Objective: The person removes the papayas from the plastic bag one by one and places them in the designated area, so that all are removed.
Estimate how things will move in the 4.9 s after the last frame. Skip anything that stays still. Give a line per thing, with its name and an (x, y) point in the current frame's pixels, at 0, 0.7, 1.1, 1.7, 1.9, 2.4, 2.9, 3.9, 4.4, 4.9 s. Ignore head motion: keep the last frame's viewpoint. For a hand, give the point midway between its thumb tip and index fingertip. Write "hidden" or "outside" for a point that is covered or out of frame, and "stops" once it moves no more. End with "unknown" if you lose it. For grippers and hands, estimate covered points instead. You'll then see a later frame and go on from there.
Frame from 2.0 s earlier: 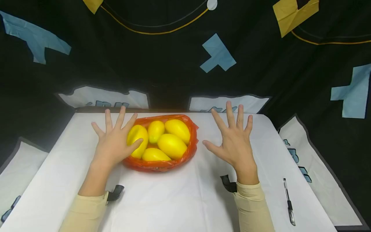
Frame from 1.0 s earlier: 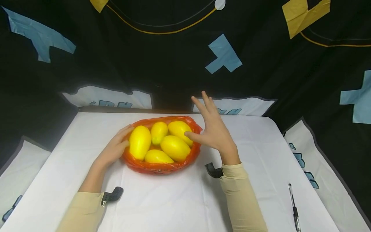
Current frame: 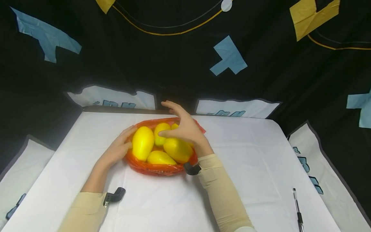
large yellow papaya: (143, 143) (143, 143) (143, 143) (141, 144) (141, 143) (144, 140) (154, 131) (192, 116) (208, 121) (218, 126)
right hand: (157, 117) (139, 135) (135, 140) (132, 144) (132, 144) (136, 142) (146, 133) (185, 119) (201, 122) (211, 126)

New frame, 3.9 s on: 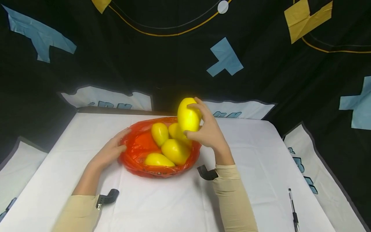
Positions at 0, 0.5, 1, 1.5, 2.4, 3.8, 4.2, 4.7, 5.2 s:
large yellow papaya: (189, 117) (204, 122) (214, 127) (219, 133) (218, 138) stops
right hand: (182, 120) (198, 122) (207, 127) (212, 132) (210, 137) (207, 113) (192, 107) (171, 109) (157, 118)

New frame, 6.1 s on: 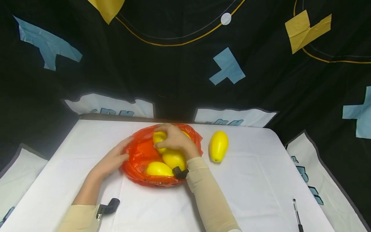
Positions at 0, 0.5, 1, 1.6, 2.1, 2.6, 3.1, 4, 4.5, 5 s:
small yellow papaya: (161, 142) (158, 142) (158, 141) (161, 136) (166, 127) (183, 117) (202, 116) (225, 124) (237, 133) (241, 140)
right hand: (151, 139) (149, 142) (149, 143) (152, 138) (158, 130) (175, 120) (193, 117) (216, 124) (228, 133) (233, 138)

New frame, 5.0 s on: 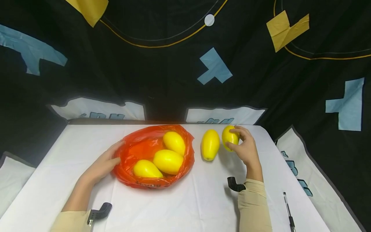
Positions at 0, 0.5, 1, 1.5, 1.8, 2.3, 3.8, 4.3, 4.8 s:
small yellow papaya: (230, 138) (230, 144) (228, 147) stops
right hand: (223, 137) (222, 143) (221, 144) (226, 136) (227, 129) (218, 124) (189, 117) (178, 118) (170, 124)

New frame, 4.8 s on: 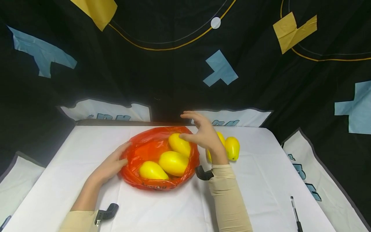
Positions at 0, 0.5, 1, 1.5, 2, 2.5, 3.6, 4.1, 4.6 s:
large yellow papaya: (180, 145) (180, 145) (180, 145) (180, 145) (180, 145) (179, 145) (178, 146) (178, 142) (182, 137)
right hand: (176, 125) (172, 131) (172, 133) (171, 137) (172, 140) (173, 144) (173, 147) (174, 142) (177, 137)

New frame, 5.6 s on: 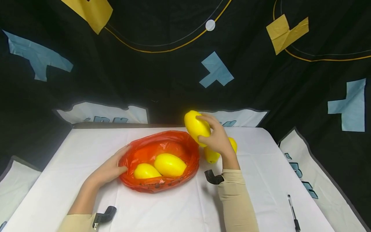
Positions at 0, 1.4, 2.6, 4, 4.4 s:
large yellow papaya: (198, 128) (229, 131) (245, 144) (246, 151) (246, 151)
right hand: (193, 127) (223, 128) (240, 139) (242, 140) (242, 133)

